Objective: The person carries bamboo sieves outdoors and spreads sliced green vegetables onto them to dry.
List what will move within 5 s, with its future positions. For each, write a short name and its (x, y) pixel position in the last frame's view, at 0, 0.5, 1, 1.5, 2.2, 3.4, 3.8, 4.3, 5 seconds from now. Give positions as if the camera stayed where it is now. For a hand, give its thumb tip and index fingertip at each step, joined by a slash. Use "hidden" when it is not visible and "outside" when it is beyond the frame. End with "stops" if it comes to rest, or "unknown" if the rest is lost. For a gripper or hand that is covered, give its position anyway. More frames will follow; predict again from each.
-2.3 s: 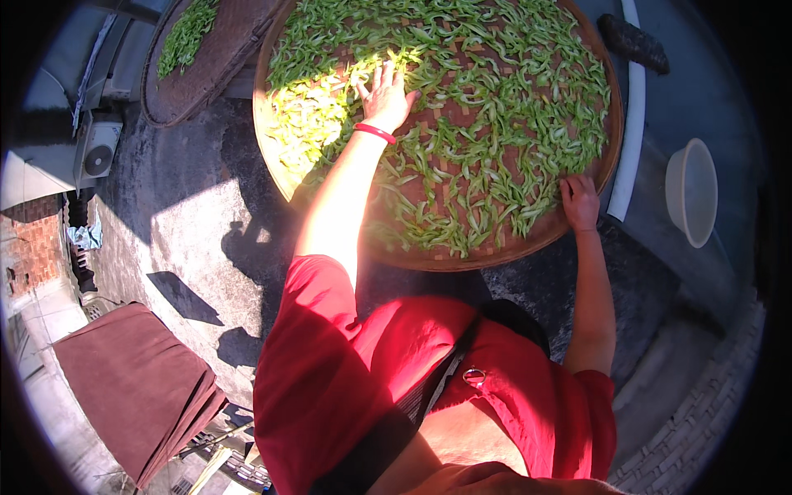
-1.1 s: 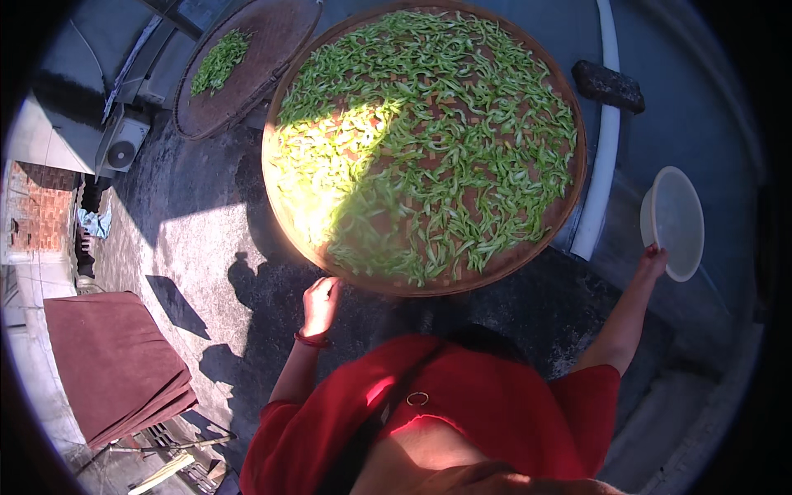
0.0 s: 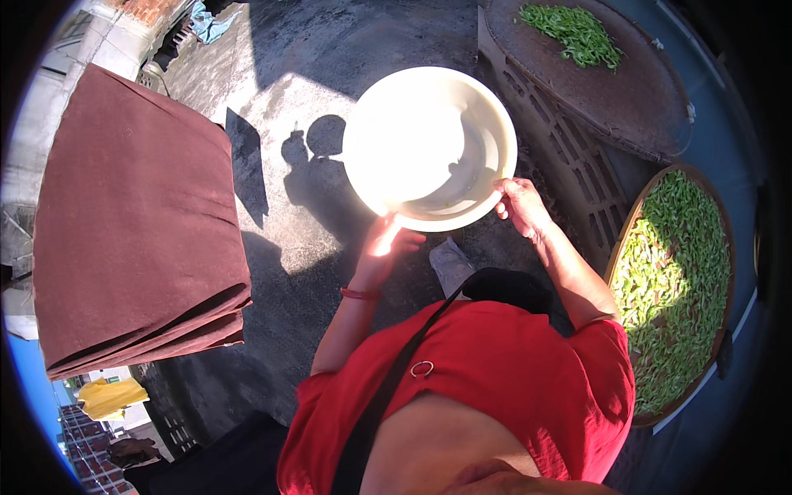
cream plastic basin: (429, 148) (353, 73) outside outside outside stops
smaller batch of sliced green vegetables: (573, 33) (573, 33) (573, 33) (573, 33) (574, 33) (581, 50) (585, 54) (590, 33) (586, 66)
left hand: (397, 217)/(405, 209) (337, 133)/(349, 134) (360, 24)/(366, 30) outside outside outside stops
right hand: (499, 184)/(493, 191) (422, 78)/(423, 86) (476, 39)/(477, 44) (526, 32)/(526, 35) (564, 37)/(581, 41) (636, 58)/(647, 66) (649, 70)/(662, 86) (558, 4)/(574, 9) (656, 131)/(665, 149)

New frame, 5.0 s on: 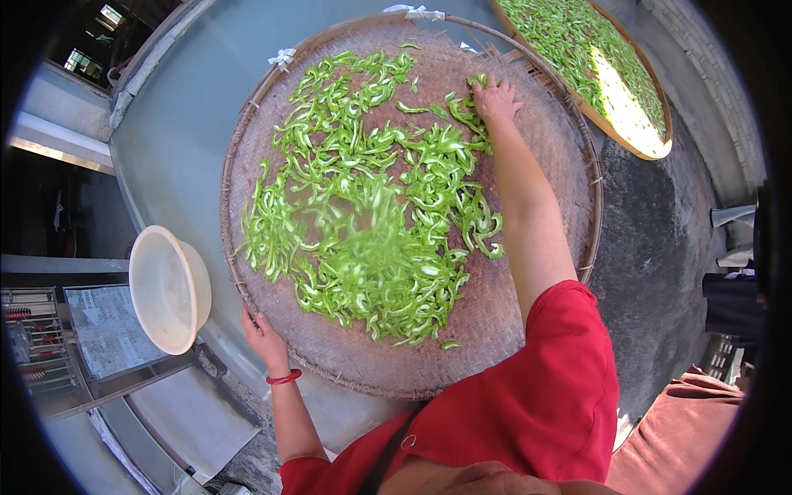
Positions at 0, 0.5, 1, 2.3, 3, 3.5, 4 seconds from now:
smaller batch of sliced green vegetables: (371, 204) (371, 200) (381, 196) (411, 192) (417, 195) (404, 212) (398, 247)
left hand: (259, 315)/(244, 308) (258, 317)/(242, 310) (388, 303)/(362, 267) (455, 182)/(448, 151) (442, 160)/(430, 130) (496, 351)/(507, 310) (360, 345)/(353, 326)
right hand: (468, 86)/(483, 74) (398, 127)/(405, 97) (404, 300)/(385, 270) (480, 118)/(492, 98) (480, 144)/(492, 114) (514, 262)/(529, 228) (398, 356)/(378, 330)

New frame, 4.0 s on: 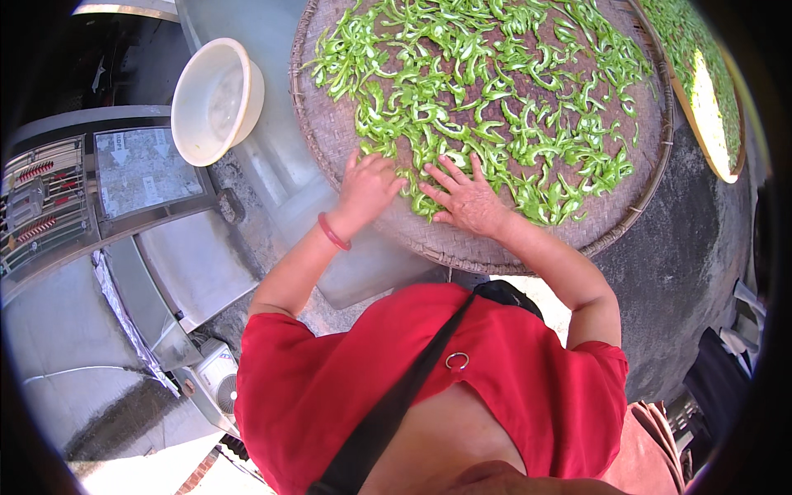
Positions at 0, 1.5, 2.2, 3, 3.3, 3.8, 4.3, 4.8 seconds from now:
smaller batch of sliced green vegetables: (476, 99) hidden (471, 110) (481, 94) (489, 95) (493, 85) (483, 84) (481, 85)

